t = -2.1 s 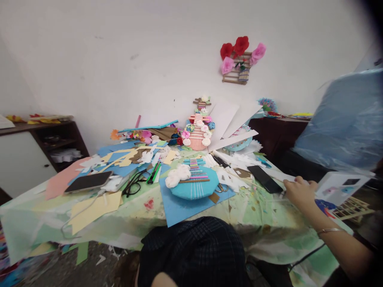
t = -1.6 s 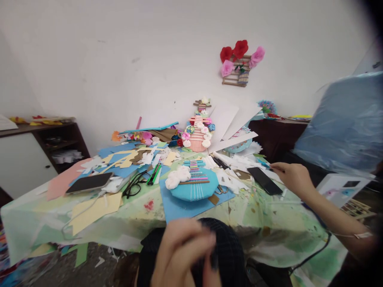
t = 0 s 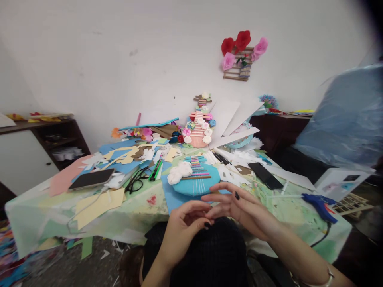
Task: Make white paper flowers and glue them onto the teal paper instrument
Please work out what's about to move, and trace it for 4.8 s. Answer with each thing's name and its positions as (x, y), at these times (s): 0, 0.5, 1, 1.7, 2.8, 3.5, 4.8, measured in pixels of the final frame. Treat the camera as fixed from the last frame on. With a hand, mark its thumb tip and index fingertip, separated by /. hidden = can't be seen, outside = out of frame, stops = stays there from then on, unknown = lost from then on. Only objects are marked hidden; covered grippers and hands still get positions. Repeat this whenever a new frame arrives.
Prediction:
teal paper instrument with white flowers: (196, 178) (196, 178) (196, 178) (210, 161) (218, 149) (218, 149) (246, 143)
L-shaped light green paper: hidden hidden hidden hidden (154, 140) (151, 149) hidden
left hand: (210, 217)/(210, 209) (204, 230)/(216, 235) (189, 211)/(191, 207) (164, 204)/(162, 196) (149, 147)/(146, 147) (149, 144)/(148, 140) unknown
right hand: (233, 196)/(216, 190) (227, 205)/(212, 202) (218, 183)/(220, 187) (227, 170)/(226, 168) (235, 162)/(235, 159) (234, 163)/(235, 162) (255, 160)/(256, 155)

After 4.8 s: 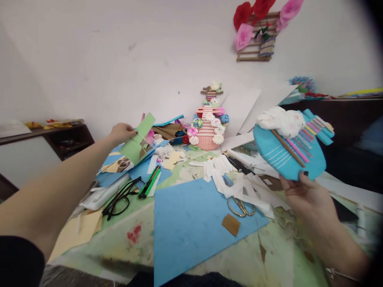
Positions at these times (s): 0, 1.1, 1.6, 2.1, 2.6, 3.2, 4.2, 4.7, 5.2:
teal paper instrument with white flowers: (291, 145) (270, 148) (237, 159) (238, 156) (241, 159) (235, 161) (231, 162) (217, 168) (203, 172)
L-shaped light green paper: hidden (88, 97) (115, 113) (144, 166) (149, 182) (155, 183) (153, 185) (151, 189) (153, 190)
right hand: (298, 171)/(301, 163) (281, 170)/(284, 165) (256, 179)/(255, 170) (258, 177)/(259, 164) (260, 179)/(259, 162) (257, 179)/(255, 166) (254, 179)/(252, 165) (242, 183)/(239, 173) (255, 170)/(251, 167)

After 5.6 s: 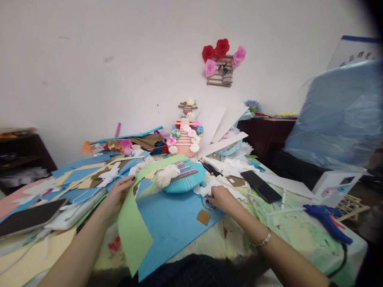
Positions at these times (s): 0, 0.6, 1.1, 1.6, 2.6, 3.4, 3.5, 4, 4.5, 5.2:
L-shaped light green paper: (129, 203) (138, 200) (133, 189) (132, 205) (130, 213) (139, 222) (140, 223) (140, 224) (140, 222) (139, 225)
gold-handled scissors: (209, 201) (231, 186) (227, 179) (201, 188) (203, 187) (209, 197) (210, 197) (210, 199) stops
left hand: (138, 181)/(137, 176) (142, 187)/(148, 181) (134, 175)/(135, 172) (137, 183)/(143, 172) (165, 180)/(173, 171) (193, 183)/(191, 185) (193, 183)/(190, 185) (194, 184)/(189, 186) (194, 185)/(191, 187) (193, 178)/(189, 185)
right hand: (206, 195)/(206, 190) (230, 187)/(228, 180) (223, 172)/(220, 178) (194, 181)/(192, 185) (194, 185)/(195, 186) (200, 198)/(199, 197) (200, 198)/(199, 198) (199, 198)/(199, 201) (198, 200)/(201, 202) (204, 202)/(203, 211)

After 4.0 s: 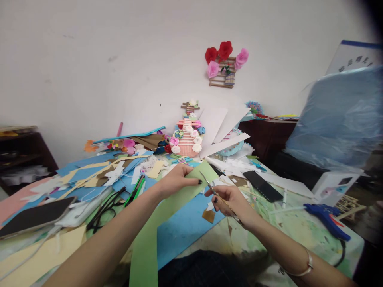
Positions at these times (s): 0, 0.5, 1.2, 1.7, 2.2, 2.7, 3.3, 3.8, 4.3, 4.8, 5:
L-shaped light green paper: (151, 221) (152, 219) (150, 222) (150, 191) (154, 193) (153, 193) (153, 193) (157, 194) (142, 227) (149, 209) (154, 203)
gold-handled scissors: (218, 197) (219, 197) (219, 198) (232, 205) (226, 207) (226, 207) (226, 206) (226, 207) (225, 200) (228, 200) (231, 201)
left hand: (201, 183)/(197, 185) (202, 184)/(198, 186) (200, 177)/(196, 184) (196, 186)/(188, 193) (199, 190)/(196, 196) (199, 190)/(194, 196) (199, 190)/(195, 196) (200, 192)/(196, 199) (197, 172)/(195, 173) (215, 195)/(211, 198) (216, 200)/(212, 203)
right hand: (209, 196)/(206, 199) (208, 198)/(208, 200) (212, 200)/(210, 209) (228, 215)/(219, 212) (225, 217)/(218, 216) (228, 221)/(218, 216) (226, 221)/(221, 217) (226, 224)/(221, 219) (223, 211)/(222, 212) (224, 207)/(222, 209) (228, 209)/(226, 210)

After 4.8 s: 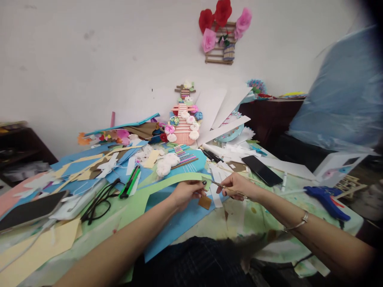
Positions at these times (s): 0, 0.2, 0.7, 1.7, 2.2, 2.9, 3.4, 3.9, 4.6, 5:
L-shaped light green paper: (139, 201) (143, 194) (168, 213) stops
gold-handled scissors: (224, 187) (227, 188) (225, 200) (220, 178) (200, 185) (200, 185) (200, 185) (208, 180) hidden hidden
small light green paper piece: (205, 185) (207, 189) (223, 219) (188, 176) (183, 172) (185, 175) (185, 175) (183, 174) (191, 180) (193, 180)
left hand: (210, 183)/(206, 186) (211, 188)/(207, 191) (226, 215)/(221, 226) (185, 174)/(187, 173) (184, 174)/(178, 174) (185, 176)/(181, 177) (185, 176)/(180, 177) (181, 172)/(178, 174) (190, 181)/(189, 177) (192, 183)/(191, 180)
right hand: (219, 195)/(218, 196) (224, 196)/(222, 197) (221, 208)/(222, 209) (217, 182)/(220, 177) (191, 186)/(196, 189) (192, 188)/(197, 190) (190, 190)/(199, 193) (198, 178)/(205, 181) (197, 182)/(193, 183) (197, 183)/(197, 181)

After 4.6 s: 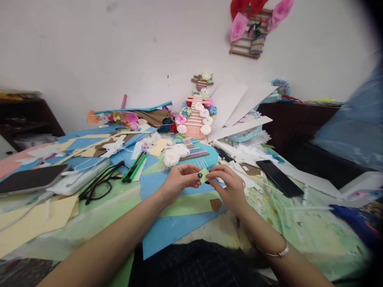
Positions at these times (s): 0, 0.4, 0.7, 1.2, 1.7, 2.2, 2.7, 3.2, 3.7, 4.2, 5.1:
small light green paper piece: (204, 175) (207, 175) (207, 174) (207, 174) (207, 175) (207, 175) (205, 177) (221, 174) (216, 170) (215, 170) (209, 181)
left hand: (204, 175)/(201, 171) (206, 178)/(204, 174) (205, 180)/(204, 177) (206, 177)/(202, 178) (207, 177)/(199, 180) (206, 177)/(195, 179) (206, 177)/(192, 174) (199, 171)/(191, 169) (207, 182)/(204, 178) (206, 176)/(203, 178) (206, 187)/(202, 183)
right hand: (210, 178)/(206, 178) (212, 179)/(211, 176) (211, 180)/(213, 176) (211, 178)/(214, 179) (211, 178)/(213, 182) (210, 179)/(214, 183) (205, 182)/(209, 178) (218, 174)/(224, 168) (217, 171)/(216, 173) (216, 173)/(214, 175) (215, 183)/(212, 183)

